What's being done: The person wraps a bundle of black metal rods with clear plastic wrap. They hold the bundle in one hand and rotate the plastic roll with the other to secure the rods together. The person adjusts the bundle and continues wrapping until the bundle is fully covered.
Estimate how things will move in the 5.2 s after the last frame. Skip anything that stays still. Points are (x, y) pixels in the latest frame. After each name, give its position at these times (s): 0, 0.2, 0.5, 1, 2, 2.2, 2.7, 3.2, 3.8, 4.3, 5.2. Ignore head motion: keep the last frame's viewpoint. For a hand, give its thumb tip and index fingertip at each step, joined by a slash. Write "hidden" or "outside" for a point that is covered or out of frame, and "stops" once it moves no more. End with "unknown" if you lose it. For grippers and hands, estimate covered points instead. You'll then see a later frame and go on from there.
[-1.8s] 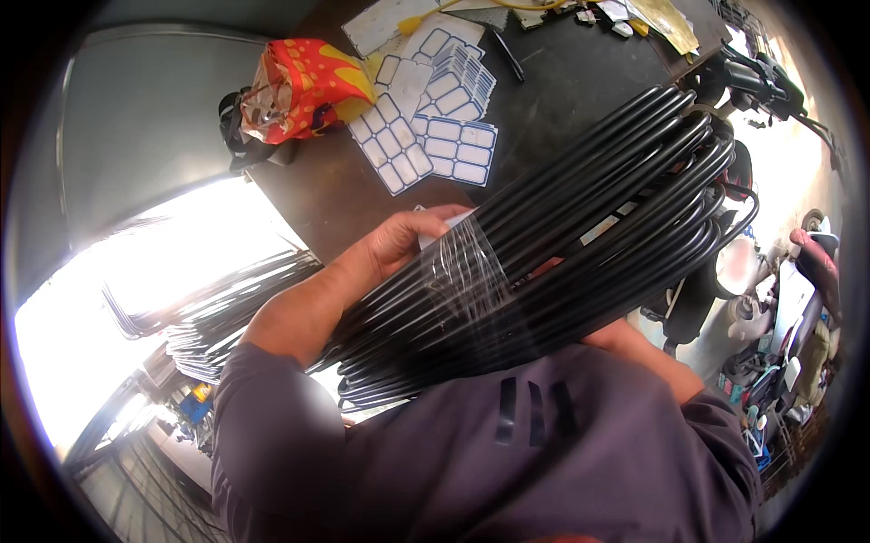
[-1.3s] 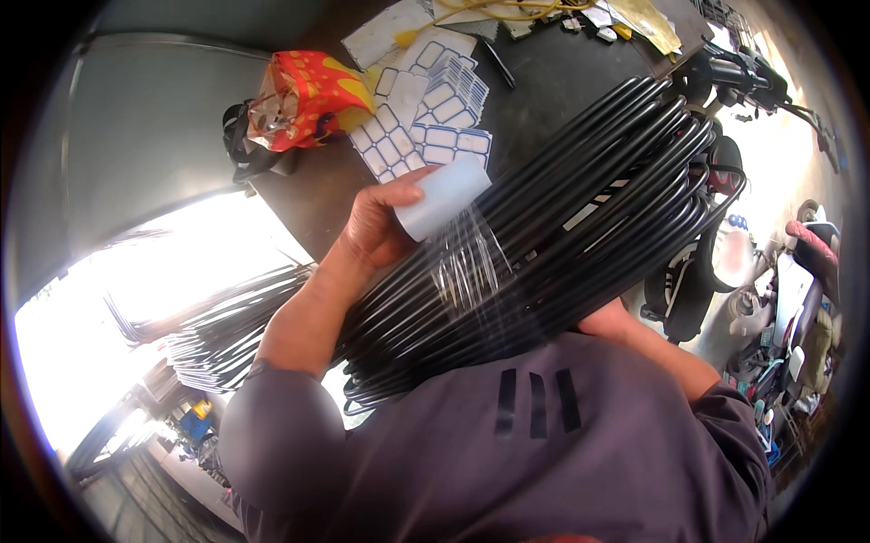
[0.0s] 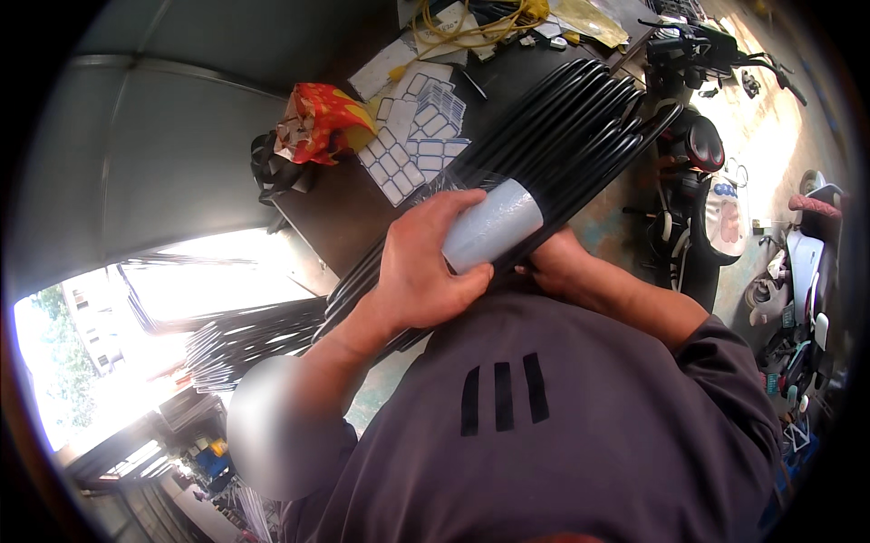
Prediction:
bundle of black metal rods: (496, 170) (488, 167) (482, 158) (469, 168) (480, 189) (478, 192) (484, 197) (486, 208) (488, 212) (489, 206) (481, 215)
roll of clear plastic wrap: (492, 225) (498, 228) (495, 221) (496, 229) (511, 246) (502, 245) (522, 252) (535, 260) hidden hidden (524, 228)
left hand: (480, 265)/(478, 195) (486, 271)/(481, 204) (496, 260)/(474, 187) (486, 266)/(476, 204) (503, 276)/(498, 220) (452, 186)/(433, 151) (452, 166)/(425, 164) (447, 164)/(429, 167) (442, 189)/(455, 203) (452, 169)/(469, 173) (455, 152)/(467, 163)
right hand: (504, 206)/(496, 212) (503, 201)/(496, 204) (501, 194)/(487, 194) (494, 189)/(485, 194) (555, 215)/(533, 213) (525, 224)/(519, 207) (544, 228)/(538, 234) (540, 232)/(537, 233) (525, 228)/(522, 213) (516, 214)/(508, 195) (507, 175)/(541, 191)

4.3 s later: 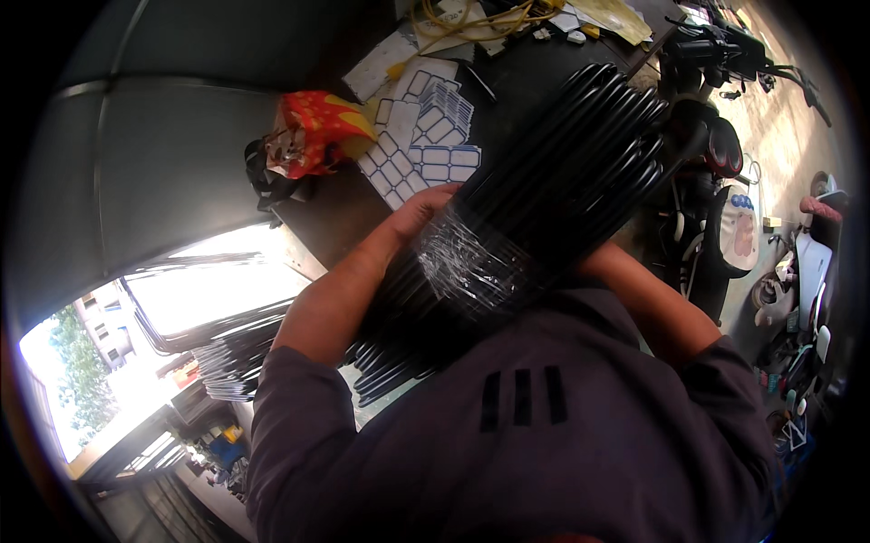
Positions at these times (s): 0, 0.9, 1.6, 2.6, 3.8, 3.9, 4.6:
bundle of black metal rods: (500, 233) (492, 242) (538, 267) (526, 258) (535, 252) (537, 254) hidden
roll of clear plastic wrap: hidden (540, 300) (627, 319) (491, 188) (642, 323) (639, 316) hidden
left hand: (459, 195)/(478, 194) (463, 177)/(476, 185) (516, 231)/(533, 240) (473, 172)/(498, 167) (518, 221)/(532, 221) (519, 224)/(534, 225) unknown
right hand: (528, 241)/(520, 217) (526, 254)/(560, 255) (629, 302)/(646, 292) (500, 170)/(541, 148) (643, 302)/(652, 308) (640, 298)/(651, 302) (724, 175)/(724, 158)

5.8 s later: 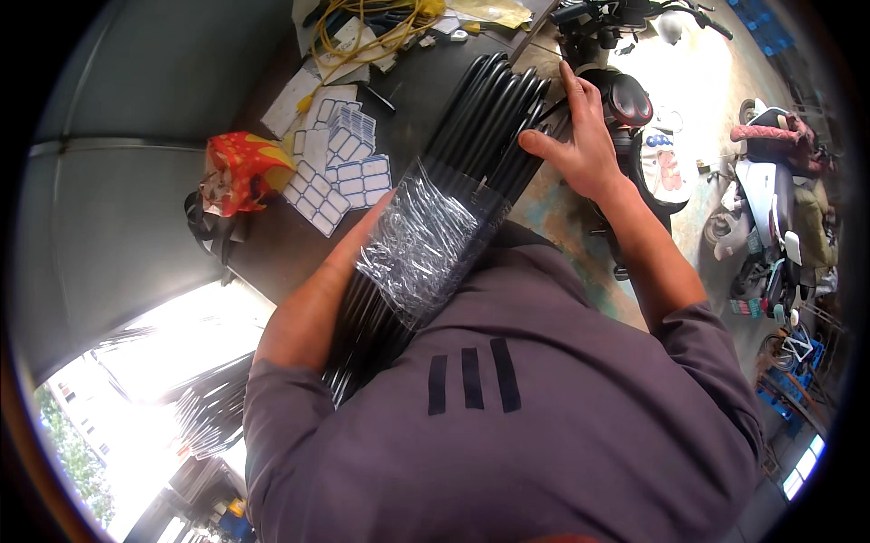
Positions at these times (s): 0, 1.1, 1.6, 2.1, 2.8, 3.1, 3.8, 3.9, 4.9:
bundle of black metal rods: (438, 228) (435, 216) (428, 217) (431, 234) (444, 226) (445, 225) (442, 222) (442, 224) (464, 245)
roll of clear plastic wrap: hidden hidden (391, 153) (406, 146) hidden hidden (398, 162) (386, 149) (554, 257)
right hand: (519, 144)/(569, 67) (530, 154)/(580, 73) (418, 125)/(441, 107) (366, 104)/(423, 107) (507, 205)/(491, 192) (488, 199)/(474, 185) (377, 140)/(423, 121) (350, 123)/(400, 119) (540, 232)/(567, 238)

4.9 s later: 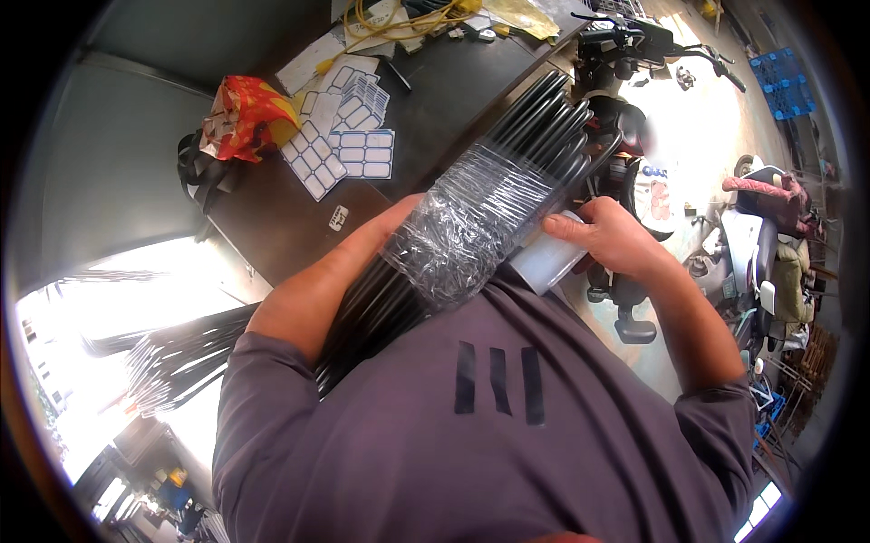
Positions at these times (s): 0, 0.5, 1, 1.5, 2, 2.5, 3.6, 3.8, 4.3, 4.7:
bundle of black metal rods: (459, 231) (462, 231) (437, 239) (410, 242) (428, 252) (452, 255) (456, 267) (450, 269) (468, 261) (471, 277)
roll of clear plastic wrap: (551, 254) (476, 205) (386, 154) (475, 248) (433, 237) (406, 229) (415, 207) (414, 185) (533, 314) (514, 313)
left hand: (453, 207)/(464, 208) (448, 185)/(464, 191) (359, 140)/(391, 138) (385, 276)/(355, 218) (375, 235)/(390, 229) (397, 227)/(419, 225) (377, 189)/(423, 191) (348, 183)/(396, 183) (441, 233)/(450, 232) (466, 277)/(484, 279)
right hand: (544, 226)/(565, 240) (511, 237)/(511, 231) (394, 150)/(430, 133) (470, 197)/(485, 220) (463, 233)/(458, 214) (459, 248)/(451, 225) (382, 171)/(421, 165) (377, 144)/(404, 152) (517, 290)/(532, 279) (515, 307)/(524, 290)

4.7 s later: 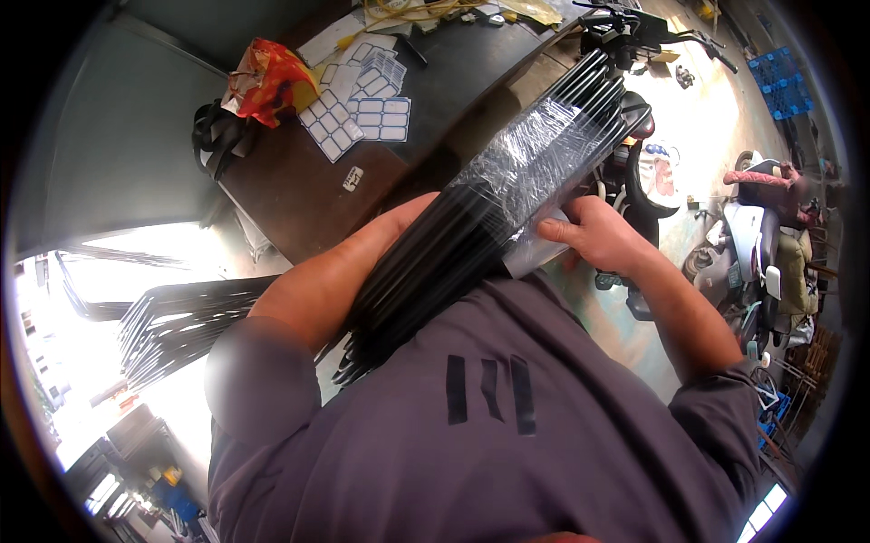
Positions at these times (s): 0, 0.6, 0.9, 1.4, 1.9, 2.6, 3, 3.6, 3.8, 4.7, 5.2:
bundle of black metal rods: (492, 206) (500, 207) (486, 205) (492, 201) (493, 210) (481, 203) (480, 213) (489, 208) (479, 201) stops
roll of clear plastic wrap: (536, 244) (450, 164) (435, 139) (586, 238) (518, 208) (440, 179) (447, 168) (534, 242) (523, 235) (432, 181) (444, 160)
left hand: (487, 205)/(504, 210) (441, 157)/(458, 168) (411, 132)/(430, 134) (435, 139)/(451, 153) (483, 216)/(495, 212) (440, 158)/(460, 153) (409, 142)/(434, 148) (472, 165)/(495, 184) (480, 184)/(500, 200) (431, 159)/(449, 157) (417, 134)/(451, 141)
right hand: (538, 231)/(543, 225) (544, 259)/(546, 253) (460, 127)/(490, 113) (586, 192)/(599, 211) (519, 212)/(515, 197) (435, 151)/(464, 139) (418, 112)/(459, 136) (539, 226)/(547, 223) (525, 227)/(552, 235) (435, 156)/(460, 143) (431, 142)/(435, 136)

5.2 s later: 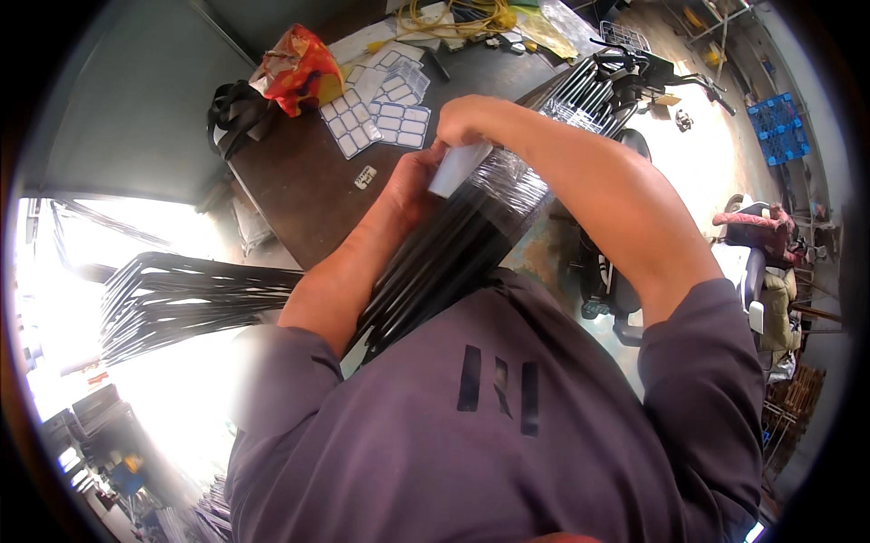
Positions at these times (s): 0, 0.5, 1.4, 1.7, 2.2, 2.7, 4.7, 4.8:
bundle of black metal rods: (489, 204) (484, 223) (507, 242) (503, 231) (497, 219) (497, 226) (494, 214) (489, 213)
roll of clear plastic wrap: (459, 166) (545, 236) (552, 270) (517, 241) (453, 193) (579, 250) hidden hidden
left hand: (438, 138)/(467, 149) (470, 163)/(495, 181) (509, 228)/(525, 243) (488, 209)/(504, 219) (445, 166)/(467, 169) (488, 189)/(503, 190) (495, 207)/(504, 219) (486, 198)/(495, 207)
right hand: (450, 146)/(453, 143) (523, 193)/(571, 209) (545, 255)/(550, 258) (559, 240)/(563, 233) (452, 163)/(477, 159) (568, 206)/(614, 222) (530, 228)/(524, 206) (530, 217)/(528, 199)

